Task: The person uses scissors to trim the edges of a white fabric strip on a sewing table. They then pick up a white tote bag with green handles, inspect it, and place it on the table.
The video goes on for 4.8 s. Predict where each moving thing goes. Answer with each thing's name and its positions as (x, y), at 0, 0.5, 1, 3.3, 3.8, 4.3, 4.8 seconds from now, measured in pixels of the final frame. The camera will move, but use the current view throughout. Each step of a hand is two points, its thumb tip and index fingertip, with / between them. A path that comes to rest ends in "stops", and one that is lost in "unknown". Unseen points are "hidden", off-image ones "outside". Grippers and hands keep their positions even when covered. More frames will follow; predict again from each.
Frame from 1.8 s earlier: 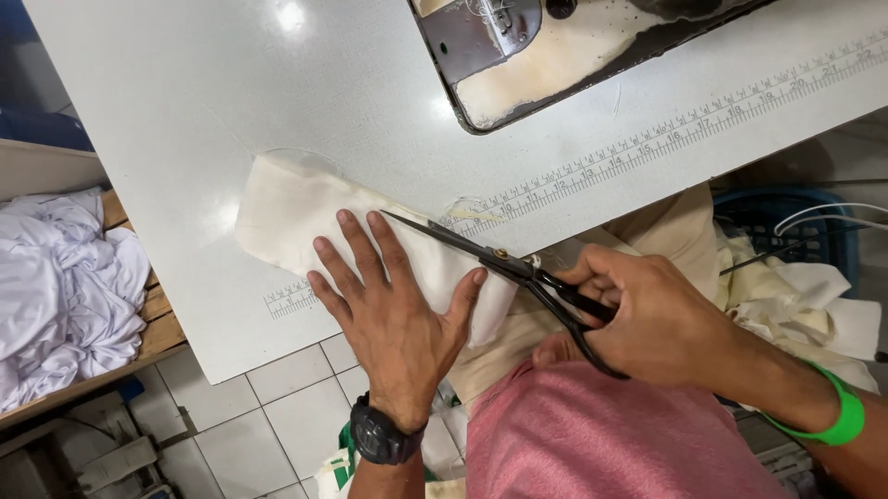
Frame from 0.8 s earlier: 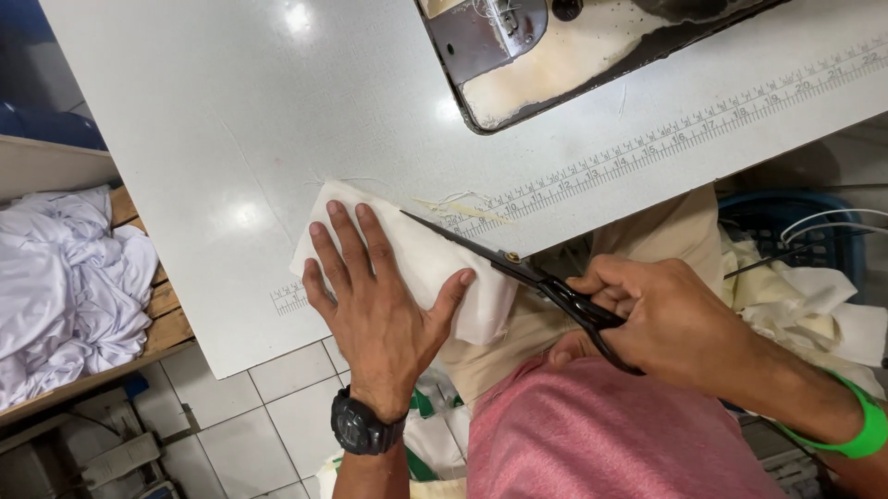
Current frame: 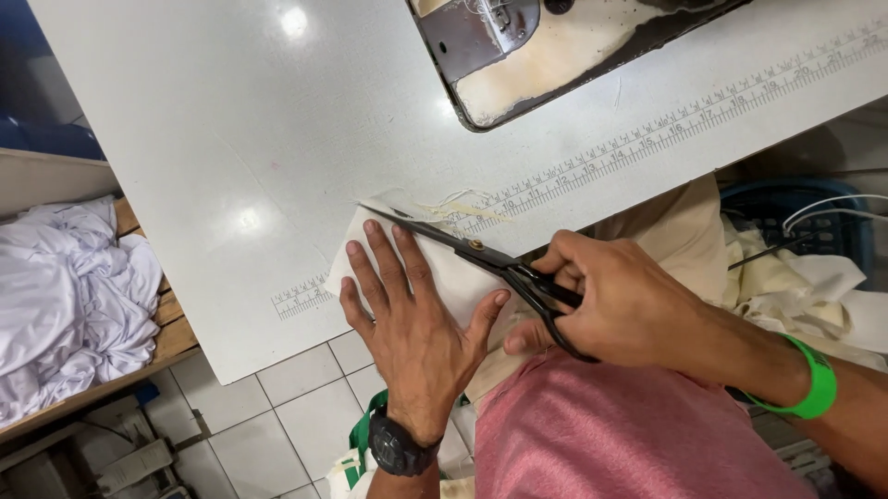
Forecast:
black tailor scissors: (499, 263) (497, 220) (615, 244) (826, 22) stops
white fabric strip: (423, 270) (421, 266) (456, 277) (603, 307) (721, 307) hidden hidden
left hand: (506, 290)/(397, 227) (514, 306)/(412, 237) (448, 314)/(476, 283) (691, 337)/(704, 331) (605, 325)/(612, 292) (500, 358)/(468, 321) (507, 411)/(461, 383)
right hand: (502, 351)/(539, 288) (515, 295)/(537, 268) (678, 321)/(657, 243) (686, 334)/(722, 268) (783, 344)/(805, 335) (731, 270)/(743, 256) (625, 323)/(619, 301)

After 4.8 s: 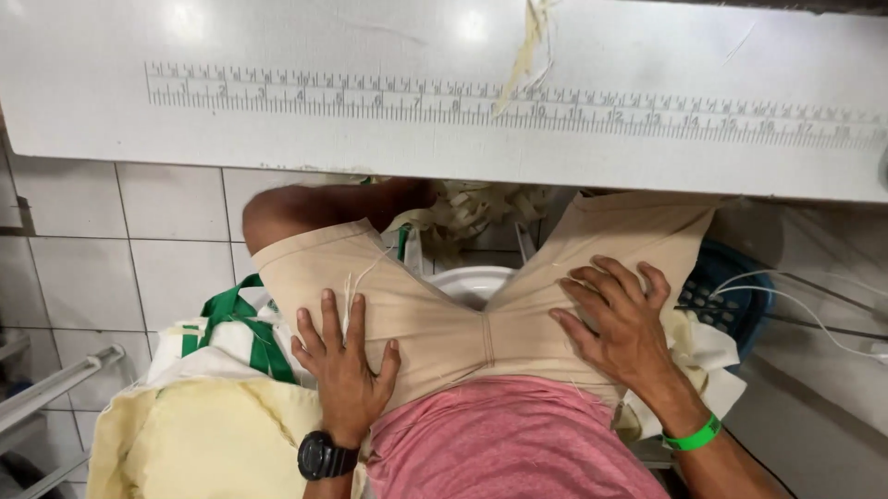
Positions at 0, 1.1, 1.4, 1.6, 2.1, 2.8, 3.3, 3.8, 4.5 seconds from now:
white tote bag with green handles: (205, 444) (205, 444) (205, 444) (205, 444) (205, 444) (225, 497) (27, 492) outside (209, 26)
left hand: (394, 346)/(360, 298) (397, 323)/(377, 289) (454, 360)/(455, 334) (472, 366)/(476, 345) (460, 354)/(463, 340) (160, 358)/(116, 383) outside unknown
right hand: (556, 312)/(563, 287) (532, 312)/(547, 299) (541, 309)/(555, 299) (549, 312)/(558, 304) (571, 301)/(583, 275) (315, 448)/(308, 376) outside (517, 187)/(471, 223) (288, 245)/(240, 186)

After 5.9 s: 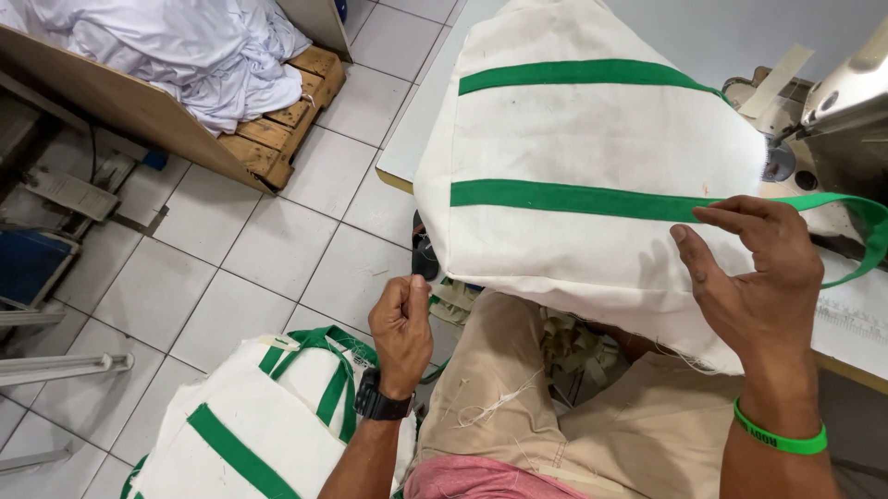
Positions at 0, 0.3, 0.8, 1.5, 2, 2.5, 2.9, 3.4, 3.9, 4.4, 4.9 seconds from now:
white tote bag with green handles: (590, 173) (587, 172) (584, 186) outside (548, 147) (580, 152) (571, 154) (565, 158) (578, 151) (580, 147) (550, 144)
left hand: (417, 284)/(421, 306) (413, 272)/(423, 298) (429, 228)/(448, 195) (654, 152)/(649, 142) (639, 335)/(608, 351) (476, 283)/(474, 249) (490, 276)/(468, 237) (503, 284)/(500, 227) (534, 259)/(513, 199) (506, 263)/(496, 213) (418, 246)/(410, 209)
right hand: (680, 230)/(701, 214) (697, 239)/(716, 222) (656, 249)/(680, 195) (724, 72)/outside (653, 293)/(632, 254) (715, 307)/(683, 258) (634, 279)/(649, 252) (638, 280)/(647, 250) (643, 279)/(645, 250) (644, 284)/(652, 252) (631, 357)/(637, 343)

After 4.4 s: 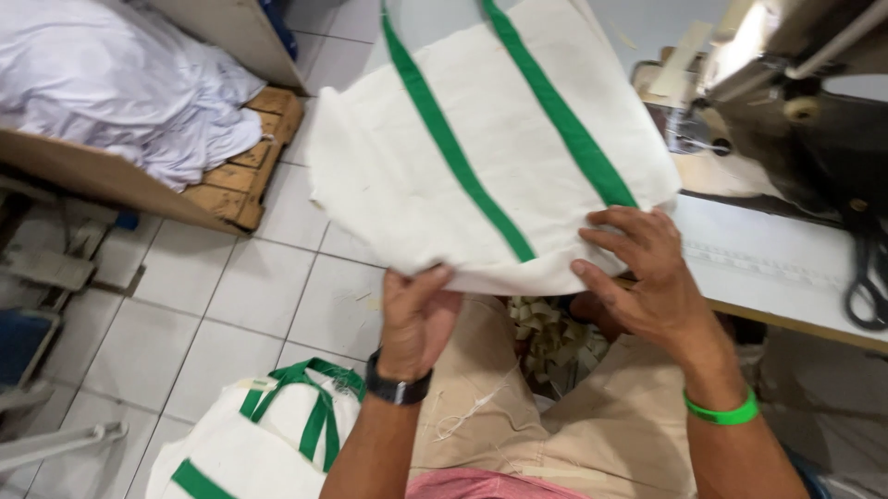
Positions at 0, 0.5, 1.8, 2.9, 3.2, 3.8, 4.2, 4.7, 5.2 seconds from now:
white tote bag with green handles: (493, 152) (472, 153) (460, 140) (487, 149) (498, 147) (502, 153) (455, 131) (461, 136) (468, 182)
left hand: (442, 273)/(427, 226) (358, 270)/(348, 235) (504, 184)/(494, 148) (585, 251)/(593, 192) (586, 222)/(586, 203) (582, 174)/(586, 142) (548, 163)/(507, 112) (561, 127)/(481, 117) (543, 132)/(474, 99)
right hand: (578, 272)/(580, 240) (576, 345)/(580, 330) (575, 195)/(544, 181) (646, 199)/(618, 179) (625, 216)/(624, 183) (664, 209)/(659, 196) (681, 175)/(714, 152) (582, 297)/(576, 288) (633, 302)/(627, 274)

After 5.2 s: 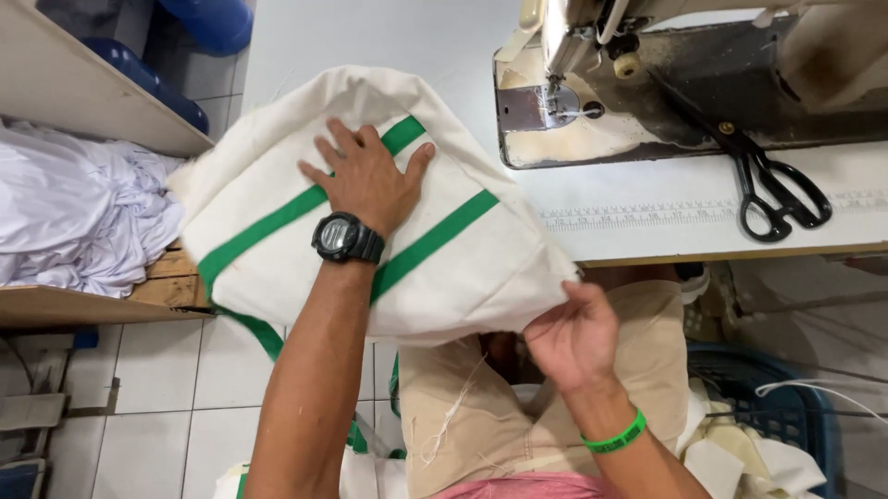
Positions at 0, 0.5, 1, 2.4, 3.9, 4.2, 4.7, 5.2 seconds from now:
white tote bag with green handles: (375, 215) (365, 224) (366, 222) (347, 167) stops
left hand: (430, 146)/(359, 132) (441, 178)/(391, 132) (441, 179)/(392, 134) (397, 109)/(367, 81) (388, 107)/(364, 88) stops
right hand: (563, 280)/(551, 254) (535, 302)/(514, 268) (531, 302)/(514, 266) (519, 363)/(523, 354) stops

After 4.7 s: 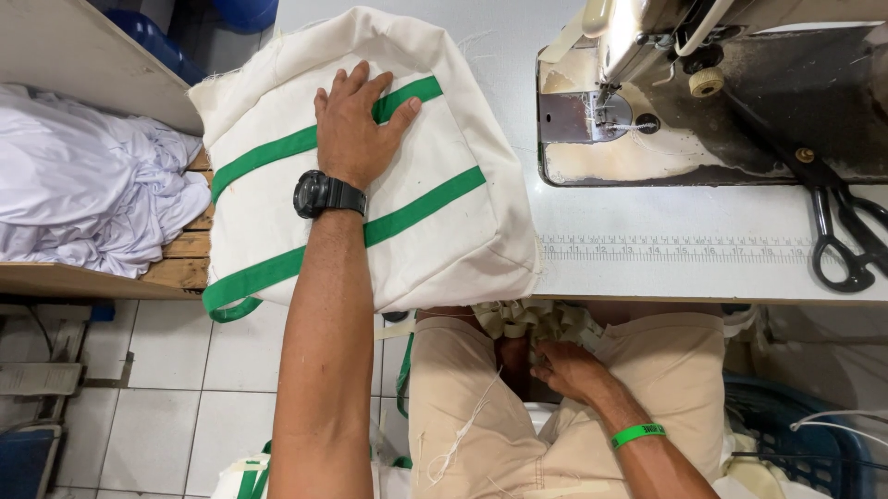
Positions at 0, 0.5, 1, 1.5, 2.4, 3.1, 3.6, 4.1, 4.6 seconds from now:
white tote bag with green handles: (368, 166) (369, 165) (368, 165) (366, 164) (368, 164) (367, 163) (367, 163) (364, 196) (543, 307)
left hand: (416, 100)/(391, 78) (417, 100)/(392, 78) (416, 101)/(391, 78) (415, 100)/(390, 78) (416, 101)/(390, 79) (416, 101)/(390, 79) (413, 107)/(394, 83) (408, 130)/(388, 112) (481, 403)/(482, 311)
right hand: (535, 373)/(538, 360) (534, 373)/(538, 361) (533, 373)/(536, 359) (534, 373)/(537, 359) (534, 373)/(537, 358) (533, 373)/(537, 358) (533, 373)/(537, 357) (529, 366)/(532, 346) (558, 366)/(531, 347)

